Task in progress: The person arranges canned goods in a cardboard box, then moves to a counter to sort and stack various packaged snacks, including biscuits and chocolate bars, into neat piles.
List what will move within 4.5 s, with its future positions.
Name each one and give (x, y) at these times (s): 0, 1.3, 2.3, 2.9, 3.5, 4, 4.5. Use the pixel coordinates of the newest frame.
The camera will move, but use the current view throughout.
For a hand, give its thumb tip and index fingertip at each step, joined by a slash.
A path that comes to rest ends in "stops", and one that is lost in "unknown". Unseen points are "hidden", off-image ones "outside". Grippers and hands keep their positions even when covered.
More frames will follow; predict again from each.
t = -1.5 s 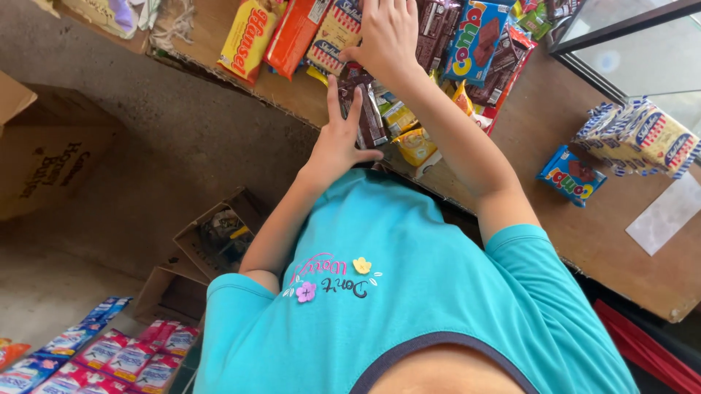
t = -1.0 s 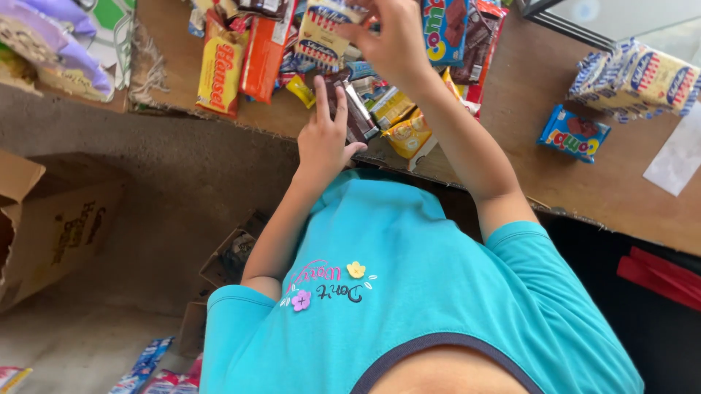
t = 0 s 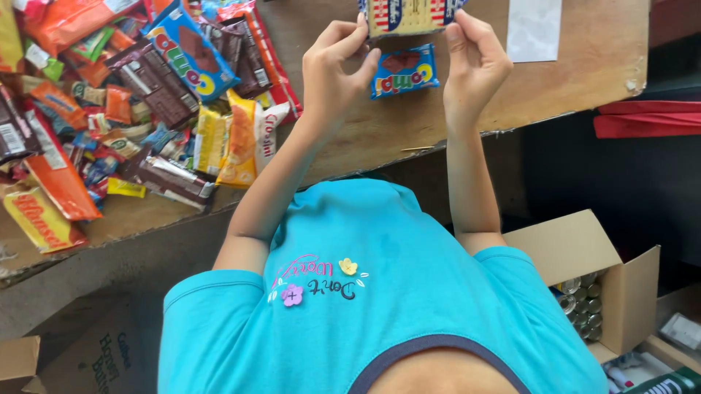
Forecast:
SkyFlakes cracker pack: (412, 13) outside stops
blue Combi wafer pack: (192, 53) (190, 72) (263, 103) (374, 96) (375, 94) (352, 82) (352, 82)
left hand: (371, 50)/(366, 21) (276, 152)/(213, 121) (248, 141)/(219, 105) (353, 108)/(336, 80) (355, 103)/(339, 79) (248, 142)/(225, 121) outside
right hand: (449, 26)/(454, 14) (174, 89)/(186, 49) (275, 139)/(287, 124) (391, 108)/(409, 79) (393, 113)/(387, 99) (308, 123)/(301, 110) (142, 199)/(117, 194)

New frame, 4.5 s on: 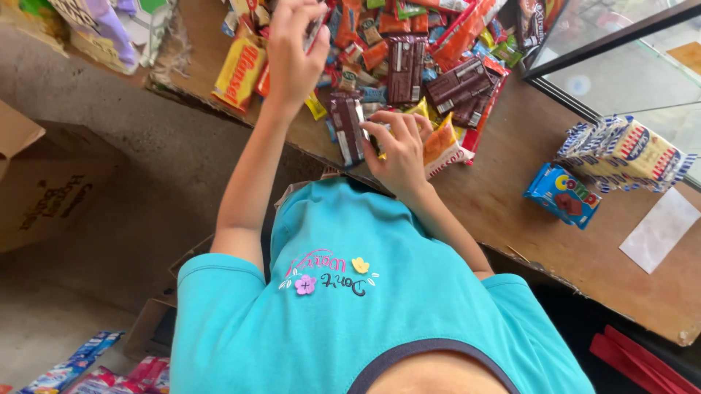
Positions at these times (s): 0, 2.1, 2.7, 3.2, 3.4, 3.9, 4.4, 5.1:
blue Combi wafer pack: hidden hidden (462, 148) (538, 224) (538, 248) (569, 243) (588, 253) (634, 280)
blue Combi wafer pack: hidden hidden (410, 183) (477, 234) (491, 254) (520, 258) (545, 245) (600, 267)
right hand: (364, 141)/(363, 125) (368, 111)/(375, 93) (433, 175)/(445, 162) (506, 233)/(585, 241) (539, 255)/(567, 253) (594, 257)/(598, 258) (590, 266)/(602, 264) (618, 309)/(616, 280)

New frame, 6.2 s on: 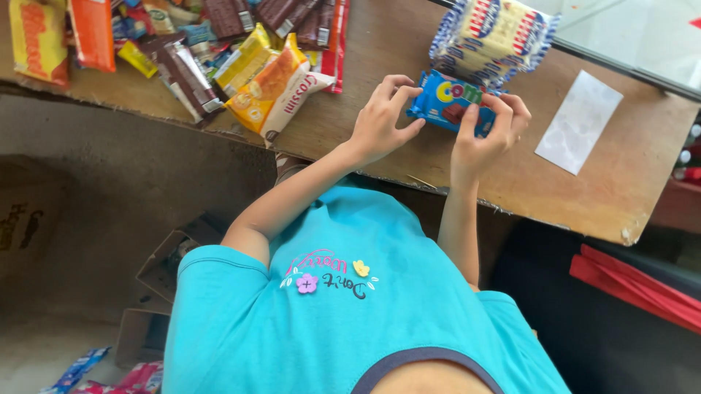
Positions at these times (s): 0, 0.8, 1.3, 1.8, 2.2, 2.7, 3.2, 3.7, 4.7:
blue Combi wafer pack: (455, 104) (412, 47) stops
brown Xtreme snack pack: (228, 13) (228, 13) outside outside outside outside outside (290, 22) (551, 71)
brown Xtreme snack pack: (285, 11) (285, 11) (285, 11) (285, 11) (301, 24) (324, 41) outside (331, 44) (513, 97)
left hand: (419, 122)/(415, 89) (235, 16)/outside outside outside outside outside/(277, 5) (223, 11)/outside (284, 24)/(297, 14) (408, 90)/(408, 76)
right hand: (474, 108)/(484, 102) (286, 50)/(292, 19) (237, 42)/outside (252, 12)/outside (313, 13)/outside (285, 16)/(281, 1) (230, 17)/outside (333, 78)/(342, 70) (545, 81)/(558, 78)

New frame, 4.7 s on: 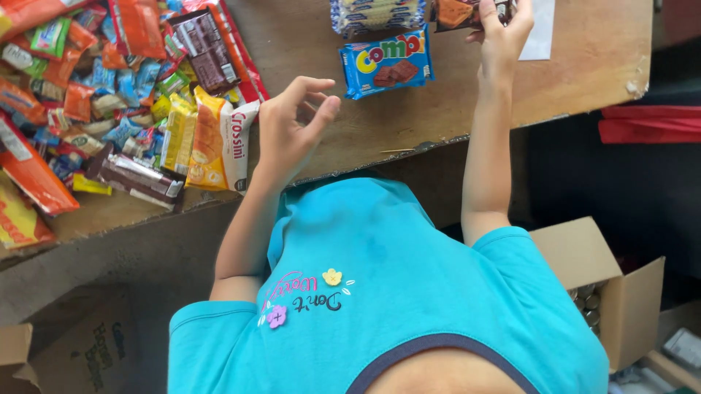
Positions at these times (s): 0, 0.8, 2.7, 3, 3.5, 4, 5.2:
brown Xtreme snack pack: (471, 11) (252, 63) (252, 63) (252, 63) (252, 63) (252, 63) hidden
brown Xtreme snack pack: (206, 49) (206, 49) hidden (170, 67) (215, 126) (382, 74) (472, 10)
brown Fudgee Barr pack: (137, 178) (101, 130) (279, 45) stops
left hand: (336, 100)/(330, 85) (127, 127)/(76, 141) unknown
right hand: outside outside (312, 95)/(310, 74) (290, 115)/(286, 96) (283, 134)/(280, 108) (381, 106)/(382, 80) outside

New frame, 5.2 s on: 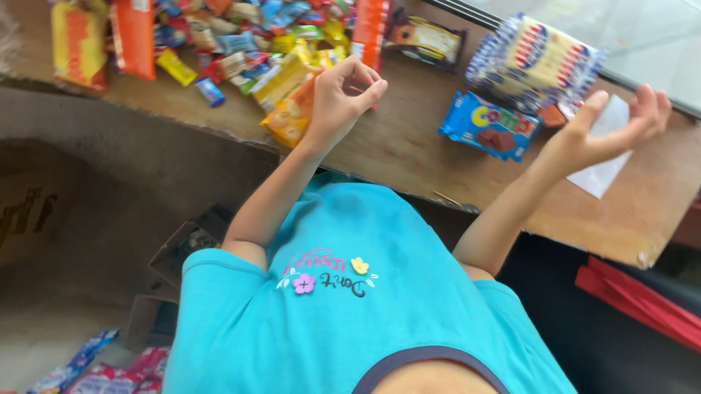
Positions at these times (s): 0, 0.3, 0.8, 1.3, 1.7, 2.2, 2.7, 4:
Rebisco Choco biscuit pack: hidden hidden outside outside (235, 44) (349, 89) (415, 80) hidden
Rebisco Choco biscuit pack: hidden hidden hidden outside (191, 29) (272, 46) (309, 73) (406, 94)
left hand: (383, 82)/(369, 90) (263, 34)/(251, 43) outside outside (205, 40)/(216, 13) (260, 61)/(283, 38) (285, 75)/(297, 47) (388, 88)/(393, 75)
right hand: (603, 97)/(642, 87) (441, 53)/(465, 31) (218, 82)/(213, 56) (280, 68)/(285, 51) (277, 66)/(298, 33) (363, 89)/(380, 70) (430, 93)/(426, 73) (419, 136)/(427, 118)

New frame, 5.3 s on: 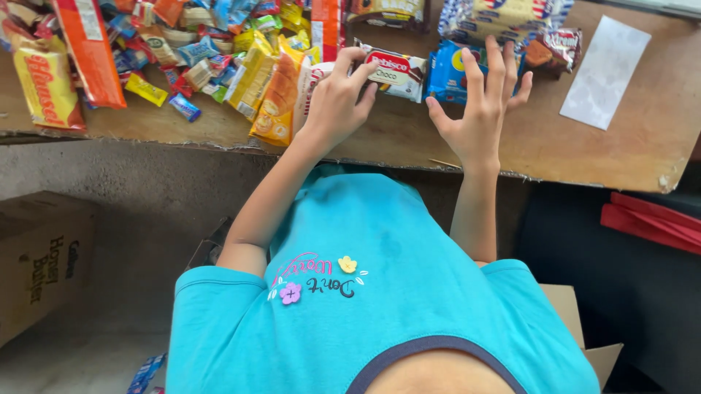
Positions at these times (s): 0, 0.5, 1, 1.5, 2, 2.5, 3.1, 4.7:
brown Xtreme snack pack: hidden hidden hidden (345, 57) (578, 41) (595, 63) (536, 48) (536, 48)
red-orange Fita Spreadz pack: (90, 49) (90, 49) (90, 49) (90, 49) (90, 49) (90, 49) (90, 49) (118, 23)
red-orange Fita Spreadz pack: hidden (227, 4) (227, 4) (227, 4) (227, 4) (227, 4) (227, 4) outside
left hand: (374, 85)/(374, 64) (334, 80)/(334, 59) (280, 79)/(275, 57) (322, 69)/(302, 39) (459, 99)/(467, 79) (425, 89)/(430, 74) (186, 48)/(166, 30) (196, 52)/(199, 30)

